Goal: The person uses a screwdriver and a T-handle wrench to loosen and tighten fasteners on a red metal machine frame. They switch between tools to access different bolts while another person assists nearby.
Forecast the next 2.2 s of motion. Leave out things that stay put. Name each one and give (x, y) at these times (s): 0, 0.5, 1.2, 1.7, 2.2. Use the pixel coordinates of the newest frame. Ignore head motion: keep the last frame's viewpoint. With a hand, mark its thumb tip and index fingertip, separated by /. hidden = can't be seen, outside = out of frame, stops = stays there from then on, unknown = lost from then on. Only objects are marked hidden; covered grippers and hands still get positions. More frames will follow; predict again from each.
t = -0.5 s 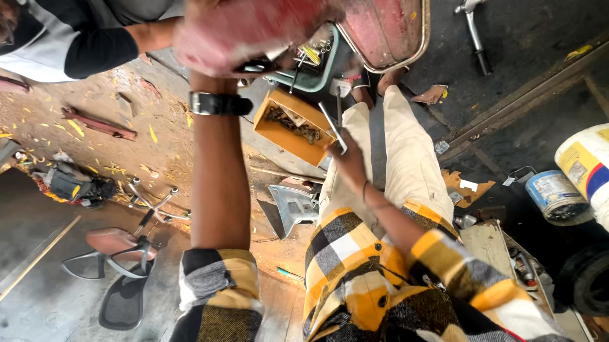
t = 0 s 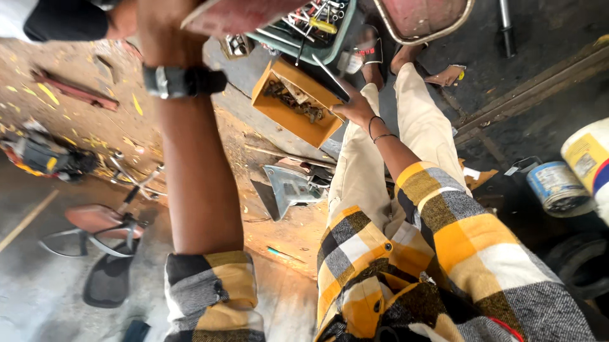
red metal housing cover: outside outside outside (353, 77) (393, 73)
right hand: (332, 110)/(336, 81) outside outside (424, 23)/(398, 20) (446, 64)/(439, 97)

